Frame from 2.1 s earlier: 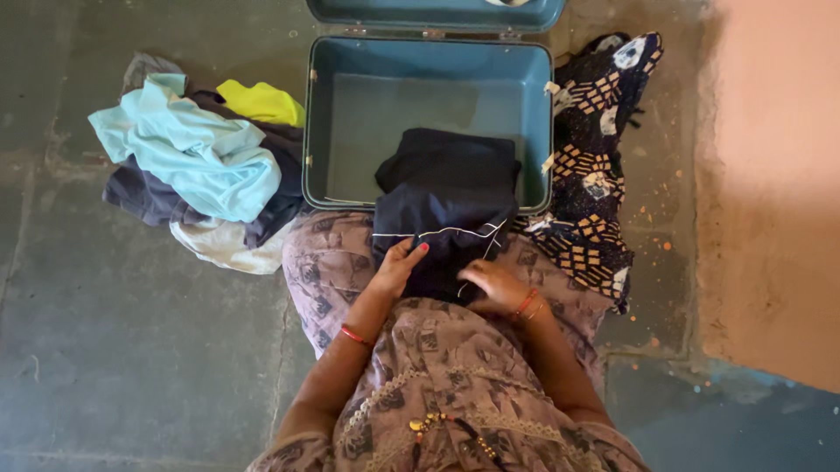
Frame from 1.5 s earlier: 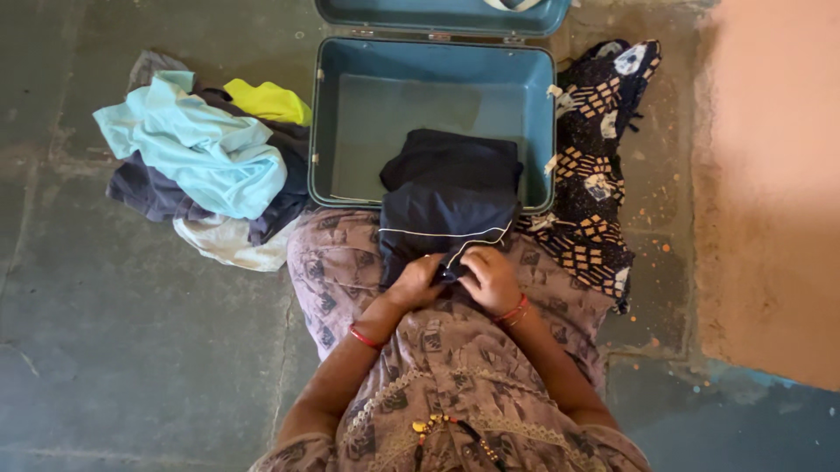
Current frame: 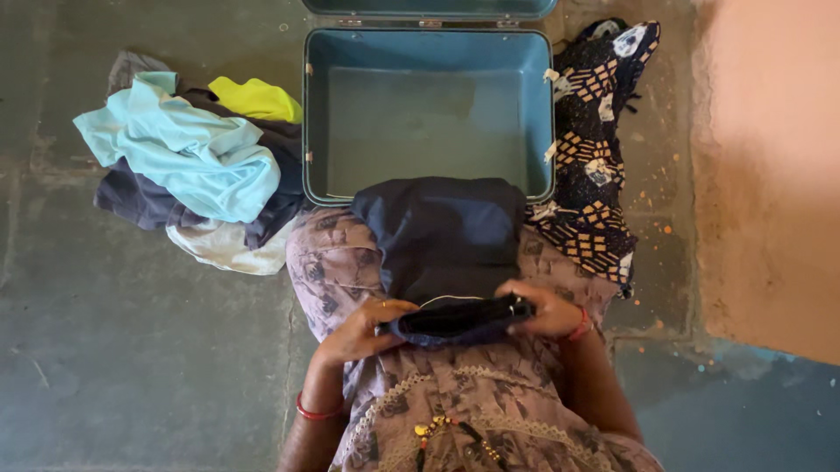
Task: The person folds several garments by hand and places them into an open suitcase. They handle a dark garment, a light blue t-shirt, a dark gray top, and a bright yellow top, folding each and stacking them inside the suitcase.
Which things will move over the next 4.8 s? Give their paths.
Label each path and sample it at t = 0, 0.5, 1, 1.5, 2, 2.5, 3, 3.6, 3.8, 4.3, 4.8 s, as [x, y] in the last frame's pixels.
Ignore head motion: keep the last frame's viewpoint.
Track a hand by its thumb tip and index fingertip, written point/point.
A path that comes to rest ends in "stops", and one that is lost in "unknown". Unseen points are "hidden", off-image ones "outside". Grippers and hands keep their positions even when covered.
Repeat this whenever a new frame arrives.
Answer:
navy garment with white piping: [446, 260] [443, 244] [443, 240] [445, 235] [447, 234] [447, 234] [440, 246] [439, 240] [444, 231] [455, 237] [522, 191]
left hand: [402, 339]/[416, 317] [400, 275]/[397, 269] [412, 305]/[389, 250] [392, 285]/[406, 265] [407, 311]/[407, 273] [396, 292]/[395, 273] [383, 255]/[371, 246] [383, 264]/[380, 256] [413, 288]/[417, 276] [430, 234]/[429, 228] [455, 225]/[458, 220]
right hand: [509, 334]/[500, 304] [502, 263]/[496, 248] [498, 281]/[506, 239] [506, 277]/[501, 261] [512, 300]/[509, 281] [514, 286]/[518, 265] [501, 246]/[511, 226] [432, 278]/[427, 235] [454, 250]/[455, 232] [472, 254]/[467, 230] [536, 202]/[529, 182]

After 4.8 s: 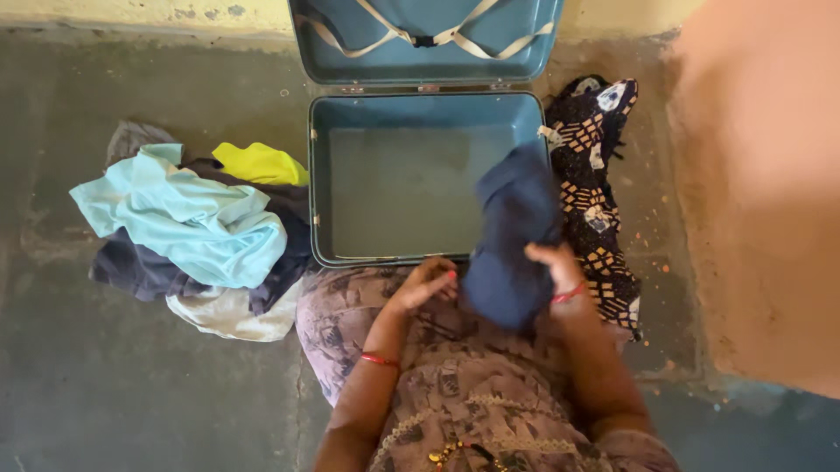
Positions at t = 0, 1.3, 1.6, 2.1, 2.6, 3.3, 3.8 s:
navy garment with white piping: [514, 239] [489, 159] [491, 164] [491, 169] [486, 178] stops
left hand: [452, 275]/[454, 269] [456, 279]/[462, 274] [456, 279]/[463, 273] [460, 273]/[466, 272] [454, 260]/[462, 261] [461, 259]/[466, 261] [432, 257]/[427, 250]
right hand: [529, 249]/[519, 229] [450, 199]/[457, 161] [466, 215]/[467, 170] [469, 215]/[473, 176] [531, 194]/[555, 181] [530, 193]/[556, 181] [448, 235]/[458, 218]

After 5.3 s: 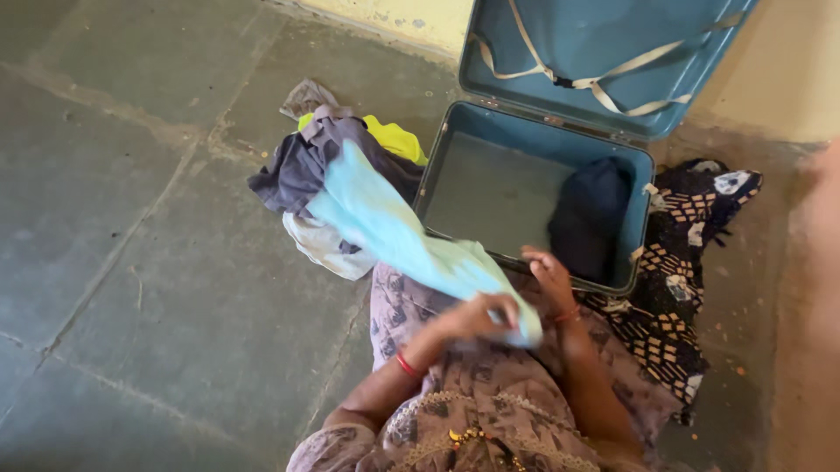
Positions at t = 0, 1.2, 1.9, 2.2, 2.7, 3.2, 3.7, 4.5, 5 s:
light blue t-shirt: [413, 243] [460, 254] [491, 293] [495, 289] [498, 291] [515, 237] [477, 266] [490, 268] [488, 271]
left hand: [515, 333]/[517, 328] [410, 237]/[422, 215] [447, 316]/[456, 302] [447, 330]/[454, 307] [436, 355]/[438, 330] [316, 255]/[316, 256] [387, 275]/[380, 263] [421, 297]/[428, 282] [426, 323]/[422, 284]
right hand: [530, 262]/[522, 254] [597, 284]/[588, 269] [539, 296]/[544, 283] [475, 312]/[474, 291] [491, 308]/[473, 297] [712, 275]/[727, 273] [586, 292]/[592, 280] [511, 333]/[516, 318] [525, 330]/[524, 309]

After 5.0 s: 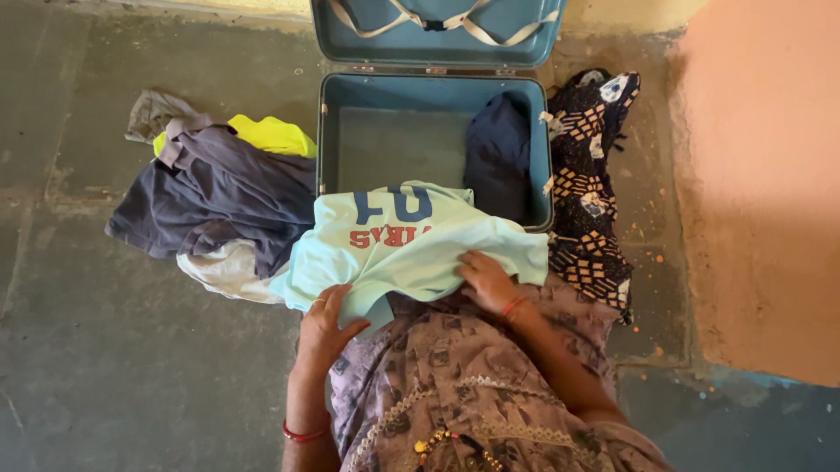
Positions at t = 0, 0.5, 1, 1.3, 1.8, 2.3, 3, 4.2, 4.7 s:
light blue t-shirt: [409, 249] [406, 245] [391, 251] [391, 252] [381, 252] [382, 255] [400, 259] [395, 251] [424, 251]
left hand: [365, 323]/[346, 287] [401, 316]/[387, 295] [425, 296]/[428, 296] [447, 311]/[436, 312] [342, 320]/[317, 287] [361, 312]/[357, 299] [368, 287]/[355, 283] [407, 286]/[419, 264] [426, 261]/[436, 233]
right hand: [467, 291]/[460, 271] [469, 273]/[475, 263] [464, 301]/[458, 293] [450, 322]/[441, 280] [466, 299]/[450, 280] [486, 287]/[469, 271] [486, 248]/[488, 249] [440, 303]/[434, 273] [470, 265]/[468, 248]

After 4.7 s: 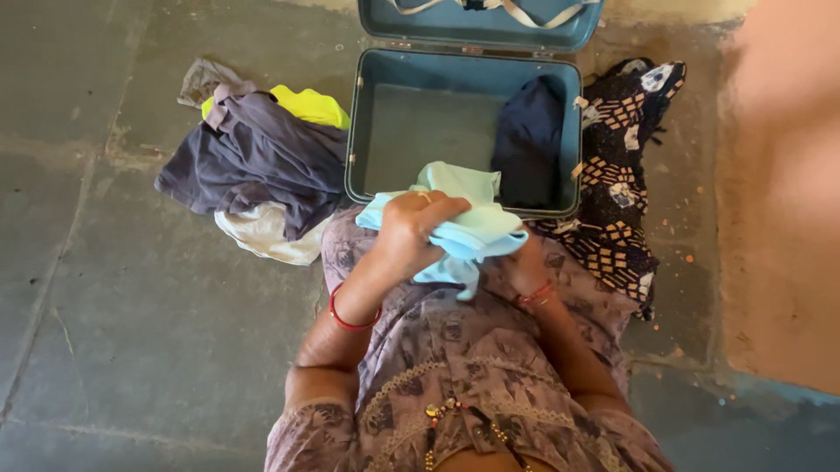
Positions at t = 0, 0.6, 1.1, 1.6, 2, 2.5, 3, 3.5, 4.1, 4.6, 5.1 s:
light blue t-shirt: [449, 226] [442, 217] [441, 217] [461, 311] [505, 112] [478, 259] [462, 285] [460, 273] [472, 251] [468, 247] [465, 274]
left hand: [451, 233]/[463, 204] [410, 194]/[410, 178] [397, 205]/[402, 182] [359, 357]/[336, 335] [422, 112]/[415, 52] [392, 361]/[421, 357] [405, 404]/[446, 392] [390, 374]/[440, 345] [439, 313]/[466, 305] [460, 314]/[472, 315] [455, 301]/[477, 310]
right hand: [493, 246]/[494, 228] [500, 246]/[499, 240] [497, 237]/[503, 223] [681, 324]/[708, 264] [771, 46]/[768, 12] [630, 327]/[607, 321] [490, 280]/[493, 256] [466, 362]/[447, 346] [497, 276]/[505, 254] [470, 324]/[458, 290] [503, 356]/[483, 334]

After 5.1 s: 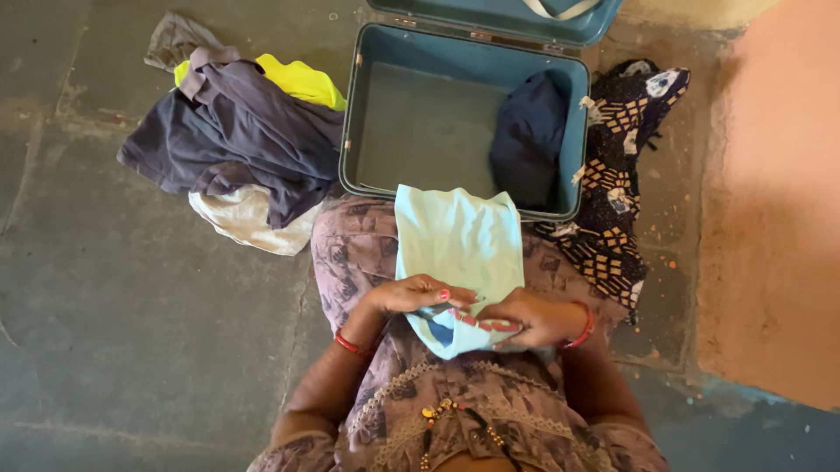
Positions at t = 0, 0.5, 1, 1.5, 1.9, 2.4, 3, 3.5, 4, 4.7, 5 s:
light blue t-shirt: [459, 266] [462, 247] [462, 239] [574, 221] [568, 107] [478, 130] stops
dark gray top: [236, 136] [236, 136] [236, 136] [236, 136] [236, 136] [236, 136] [236, 136] [236, 136] [236, 136] [227, 130] [208, 141]
left hand: [448, 294]/[467, 303] [435, 271]/[444, 262] [462, 266]/[470, 270] [472, 282]/[473, 282] [465, 252]/[471, 250] [466, 248]/[472, 246] [467, 245]/[473, 245] [472, 243]/[479, 243] [417, 187]/[418, 180] [311, 173]/[298, 169] [234, 162]/[228, 156]
right hand: [495, 351]/[475, 328] [480, 238]/[484, 222] [496, 272]/[478, 257] [600, 218]/[615, 185] [586, 116]/[604, 79] [525, 157]/[542, 134] [477, 175]/[491, 133] [447, 210]/[455, 184] [446, 212]/[460, 195] stops

